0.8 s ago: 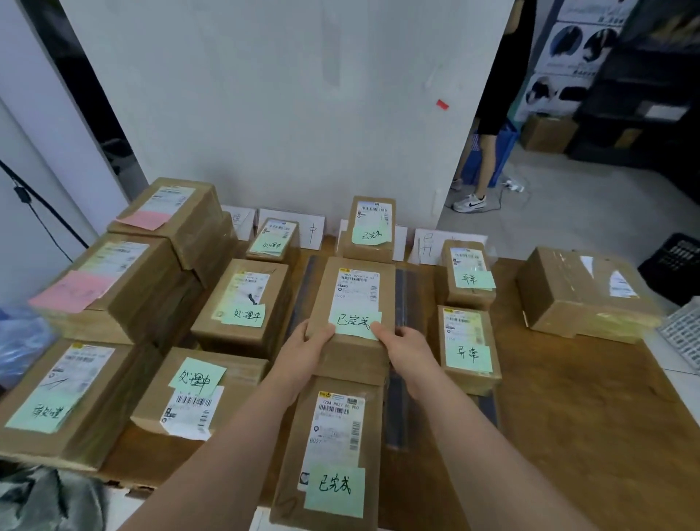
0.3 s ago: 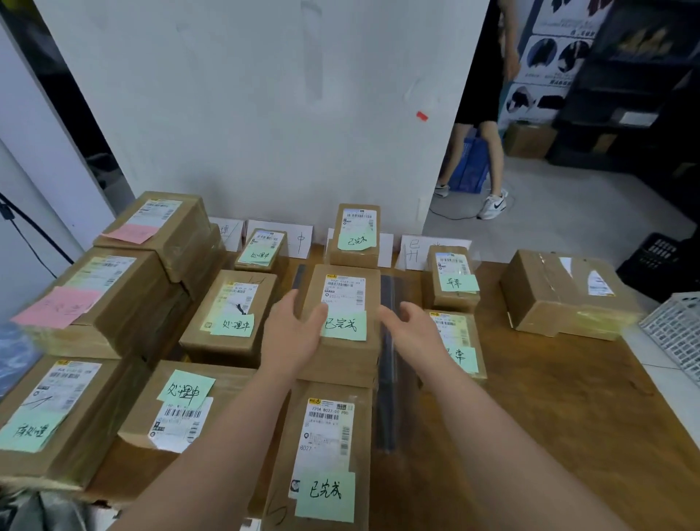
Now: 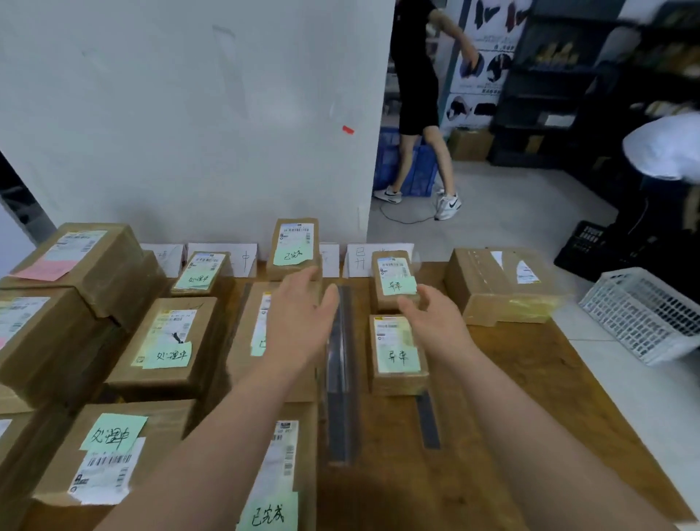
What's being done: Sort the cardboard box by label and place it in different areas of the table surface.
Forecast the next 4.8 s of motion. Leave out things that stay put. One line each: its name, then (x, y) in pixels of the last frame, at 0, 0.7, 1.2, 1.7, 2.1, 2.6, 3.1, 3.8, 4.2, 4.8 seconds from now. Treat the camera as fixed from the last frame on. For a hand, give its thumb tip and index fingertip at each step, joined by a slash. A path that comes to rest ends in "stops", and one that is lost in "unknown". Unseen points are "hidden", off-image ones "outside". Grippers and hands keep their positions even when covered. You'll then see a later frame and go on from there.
clear-taped cardboard box with green 异常 note: (475, 285) (475, 285) (467, 284) (495, 288) (499, 284) (444, 303) (428, 405) (412, 440) (414, 439) (394, 424)
left hand: (332, 283)/(315, 261) (513, 281)/(487, 271) (506, 290)/(471, 269) (495, 290)/(496, 289) (518, 280)/(488, 285) (470, 311)/(435, 309) (419, 404)/(423, 414) (410, 465)/(395, 440) (410, 445)/(404, 436) (506, 329)/(485, 308)
right hand: (398, 296)/(414, 281) (558, 287)/(552, 281) (549, 291)/(540, 291) (550, 280)/(533, 288) (553, 278)/(539, 271) (496, 298)/(486, 287) (470, 394)/(465, 385) (450, 454)/(451, 428) (454, 436)/(458, 416) (586, 339)/(584, 327)

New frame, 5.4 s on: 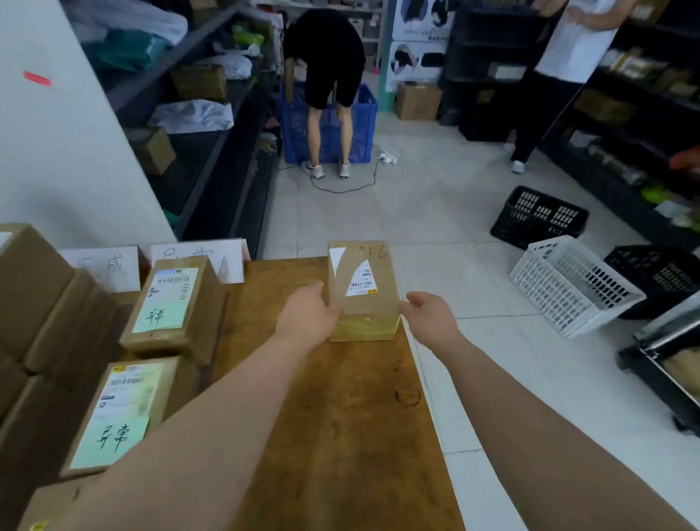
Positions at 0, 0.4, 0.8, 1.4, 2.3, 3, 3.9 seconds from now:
yellow-taped cardboard box with torn label and 异常 note: (362, 288) (360, 294) (346, 313) (312, 344) (282, 337) (127, 386) (171, 282)
left hand: (336, 299)/(324, 289) (346, 301)/(339, 289) (337, 325)/(323, 324) (292, 337)/(297, 359) (232, 379)/(222, 359) outside/(1, 484) (77, 293)/(105, 295)
right hand: (399, 300)/(398, 313) (405, 309)/(394, 316) (382, 325)/(392, 320) (355, 332)/(343, 334) (296, 351)/(330, 343) (47, 458)/(128, 413) (141, 291)/(173, 279)

